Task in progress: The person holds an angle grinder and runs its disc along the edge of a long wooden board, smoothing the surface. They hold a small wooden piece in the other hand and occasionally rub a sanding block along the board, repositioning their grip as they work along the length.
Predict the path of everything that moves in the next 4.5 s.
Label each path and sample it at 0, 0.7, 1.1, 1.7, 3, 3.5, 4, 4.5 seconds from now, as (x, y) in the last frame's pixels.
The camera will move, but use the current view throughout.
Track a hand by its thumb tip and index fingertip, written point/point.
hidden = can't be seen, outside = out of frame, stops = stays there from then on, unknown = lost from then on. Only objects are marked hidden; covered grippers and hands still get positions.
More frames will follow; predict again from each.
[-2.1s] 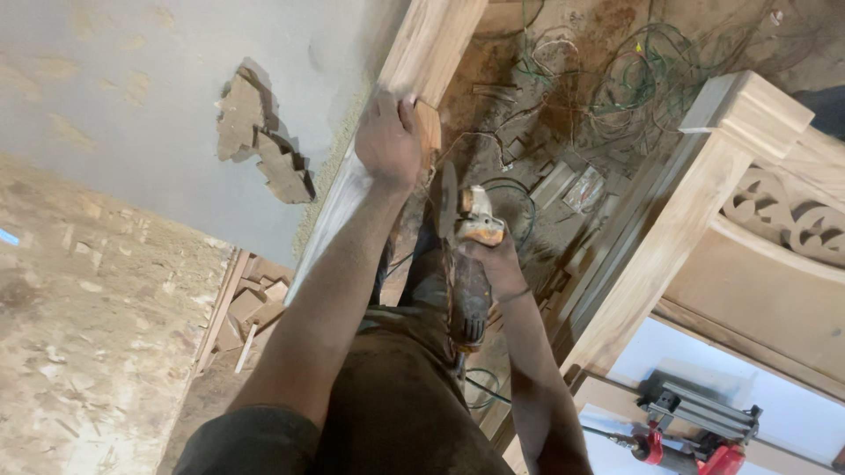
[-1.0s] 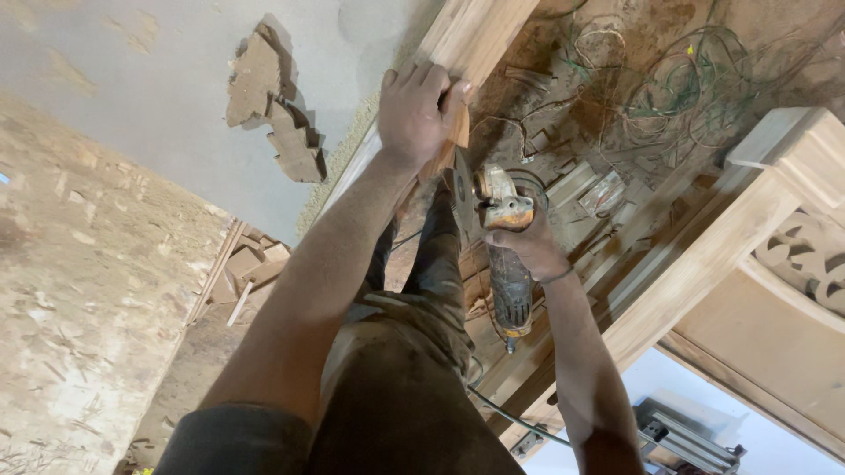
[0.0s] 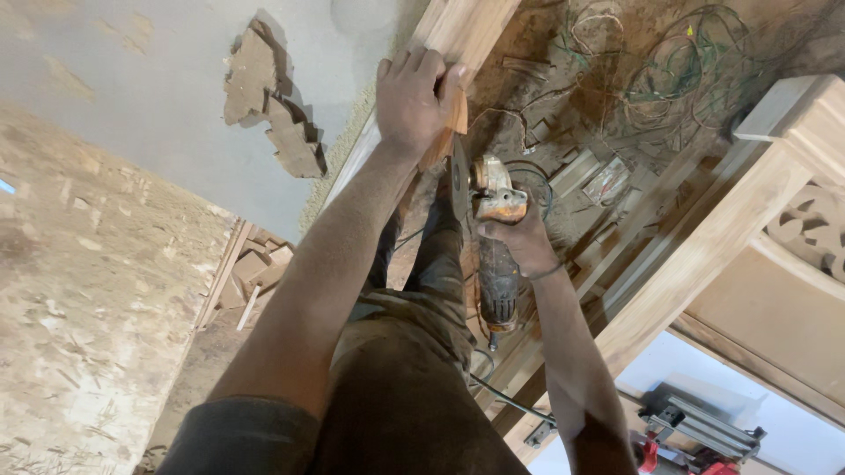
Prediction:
angle grinder: (496, 237) (511, 269) (517, 260) (513, 246) (570, 283) (594, 263) (607, 224) (596, 238)
leaf-shaped wooden cutout: (453, 119) (430, 126) (429, 142) (442, 151) (421, 136) (437, 127) (414, 106) (421, 120)
left hand: (460, 67)/(440, 80) (424, 79)/(406, 55) (438, 89)/(417, 89) (448, 96)/(429, 89) (397, 111)/(403, 103) (408, 103)/(413, 98) (398, 126)/(404, 111) (397, 98)/(385, 95)
right hand: (481, 226)/(500, 187) (500, 262)/(506, 237) (507, 256)/(512, 229) (502, 243)/(504, 212) (567, 283)/(578, 249) (595, 260)/(604, 229) (609, 221)/(612, 199) (593, 240)/(595, 217)

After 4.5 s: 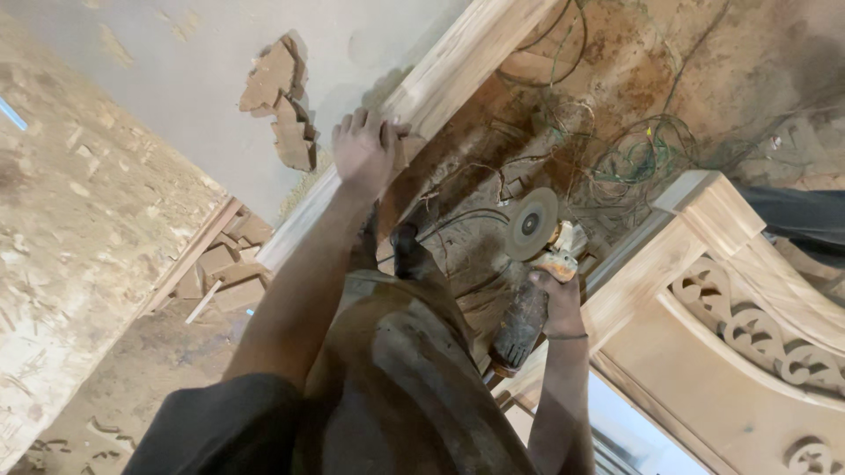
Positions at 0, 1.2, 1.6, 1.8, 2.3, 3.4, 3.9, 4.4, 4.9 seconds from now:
angle grinder: (537, 277) (463, 270) (465, 269) (463, 271) (467, 267) (467, 265) (466, 264) (464, 278) (483, 292)
leaf-shaped wooden cutout: (407, 148) (432, 170) (433, 170) (432, 171) (433, 169) (431, 172) (431, 170) (429, 167) (404, 165)
left hand: (390, 126)/(381, 122) (438, 133)/(418, 141) (438, 133)/(421, 142) (438, 133)/(421, 140) (436, 132)/(420, 138) (433, 134)/(420, 140) (433, 131)/(419, 141) (429, 128)/(422, 130) (408, 138)/(395, 128)
right hand: (534, 278)/(539, 259) (450, 260)/(460, 236) (450, 261)/(462, 234) (449, 264)/(465, 232) (453, 258)/(465, 234) (451, 261)/(464, 223) (450, 262)/(460, 221) (450, 268)/(465, 235) (478, 289)/(485, 267)

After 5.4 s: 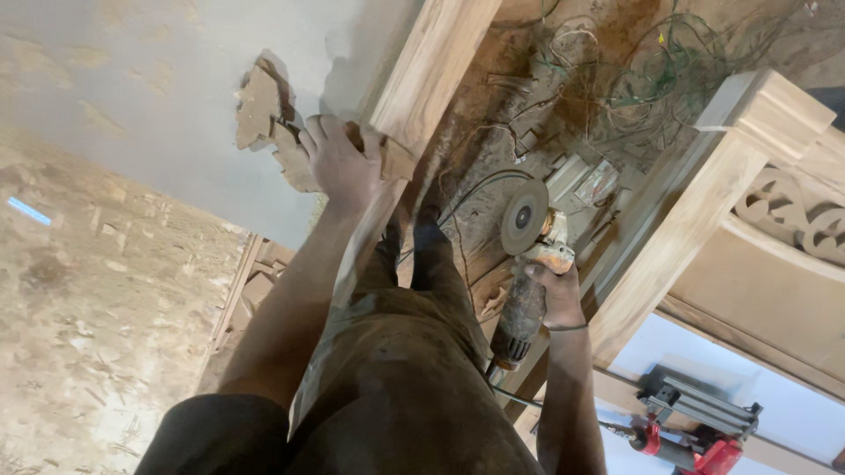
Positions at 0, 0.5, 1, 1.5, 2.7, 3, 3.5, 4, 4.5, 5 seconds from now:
angle grinder: (533, 273) (516, 262) (516, 268) (506, 265) (487, 271) (480, 256) (492, 238) (487, 245) (479, 249) (481, 249)
leaf-shaped wooden cutout: (392, 158) (424, 158) (420, 163) (438, 145) (423, 148) (426, 155) (428, 148) stops
left hand: (363, 123)/(340, 122) (406, 110)/(395, 129) (417, 144)/(404, 136) (436, 120)/(425, 118) (436, 117)/(423, 111) (440, 119)/(422, 118) stops
right hand: (529, 270)/(534, 244) (509, 259)/(514, 232) (507, 264)/(513, 237) (498, 263)/(505, 233) (476, 266)/(489, 233) (467, 250)/(480, 214) (477, 236)/(486, 192) (472, 243)/(487, 202) (465, 244)/(478, 208) (466, 246)/(480, 205)

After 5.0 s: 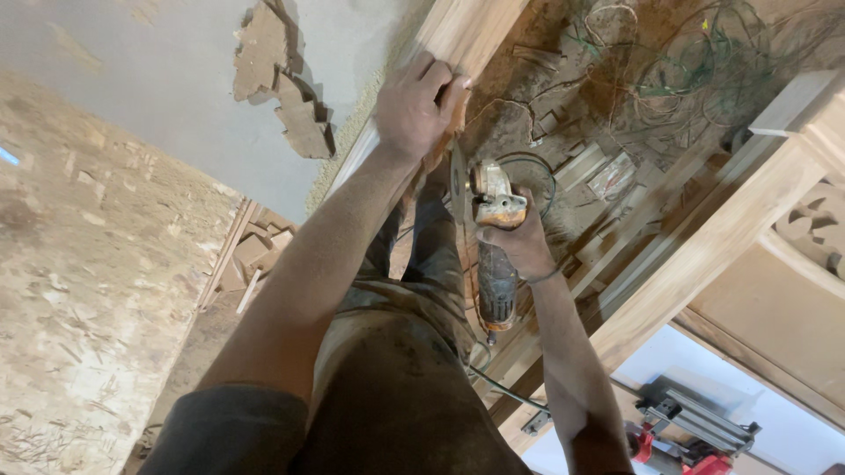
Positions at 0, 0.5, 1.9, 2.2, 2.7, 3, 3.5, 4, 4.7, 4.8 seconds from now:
angle grinder: (495, 237) (498, 250) (504, 239) (488, 251) (491, 247) (481, 252) (495, 254) (509, 235) (486, 250) (484, 247)
leaf-shaped wooden cutout: (453, 121) (447, 124) (444, 121) (447, 118) (442, 122) (441, 123) (439, 135) stops
left hand: (470, 80)/(446, 85) (460, 76)/(447, 80) (446, 76)/(432, 81) (446, 73)/(435, 82) (443, 76)/(429, 85) (434, 78)/(424, 81) (428, 62)/(418, 64) (444, 67)/(428, 75) (439, 62)/(422, 78) (439, 61)/(422, 77)
right hand: (480, 233)/(499, 190) (484, 246)/(502, 210) (487, 234)/(501, 187) (470, 246)/(489, 207) (475, 241)/(492, 201) (465, 245)/(489, 205) (482, 249)/(499, 215) (490, 230)/(506, 182) (469, 242)/(490, 210) (468, 237)/(490, 203)

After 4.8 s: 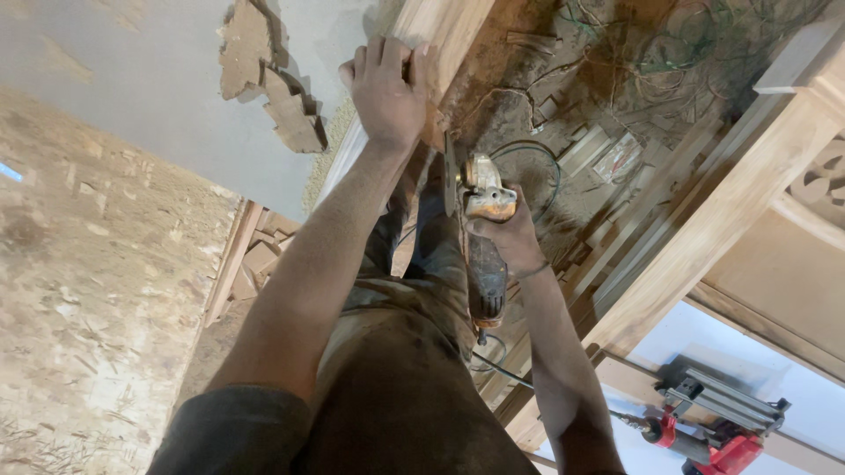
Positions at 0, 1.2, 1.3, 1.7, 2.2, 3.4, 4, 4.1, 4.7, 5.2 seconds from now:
angle grinder: (486, 234) (493, 246) (507, 242) (597, 186) (669, 122) (589, 229) (574, 266) (574, 269) (601, 230) (569, 220)
leaf-shaped wooden cutout: (430, 116) (432, 115) (426, 115) (364, 112) outside outside outside outside outside hidden
leaf-shaped wooden cutout: (292, 113) (292, 113) (292, 113) (292, 113) hidden hidden (236, 88) (248, 107) (396, 109) (435, 110)
leaf-shaped wooden cutout: (244, 49) (244, 49) (244, 49) (244, 49) (238, 10) outside stops
left hand: (425, 45)/(409, 63) (414, 44)/(402, 55) (403, 51)/(393, 50) (392, 131)/(338, 70) outside (317, 13)/outside (199, 54)/(232, 10) (217, 74)/(261, 42) (397, 90)/(381, 60) (428, 73)/(420, 64)
right hand: (469, 225)/(490, 189) (480, 239)/(496, 207) (498, 238)/(507, 212) (602, 178)/(610, 147) (678, 110)/(687, 61) (597, 214)/(610, 182) (584, 257)/(595, 224) (582, 260)/(595, 226) (606, 228)/(615, 205) (563, 221)/(565, 193)

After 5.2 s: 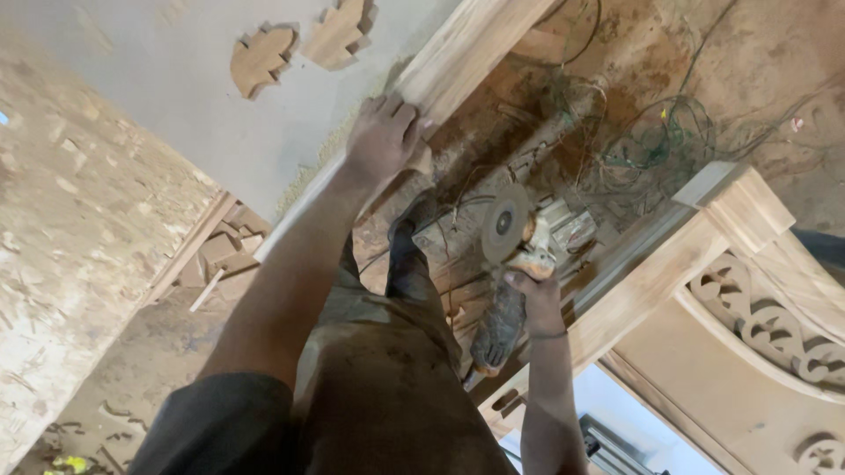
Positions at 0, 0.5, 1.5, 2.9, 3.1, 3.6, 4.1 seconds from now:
angle grinder: (515, 277) (473, 253) (472, 263) (476, 247) (475, 245) (470, 265) (469, 253)
left hand: (419, 126)/(414, 117) (434, 116)/(421, 118) (430, 120)/(422, 118) (434, 117)/(423, 115) (433, 119)/(422, 118) stops
right hand: (509, 277)/(516, 254) (461, 246)/(470, 215) (457, 255)/(463, 236) (459, 241)/(465, 222) (461, 238)/(466, 219) (456, 259)/(463, 238) (455, 246)/(465, 219)

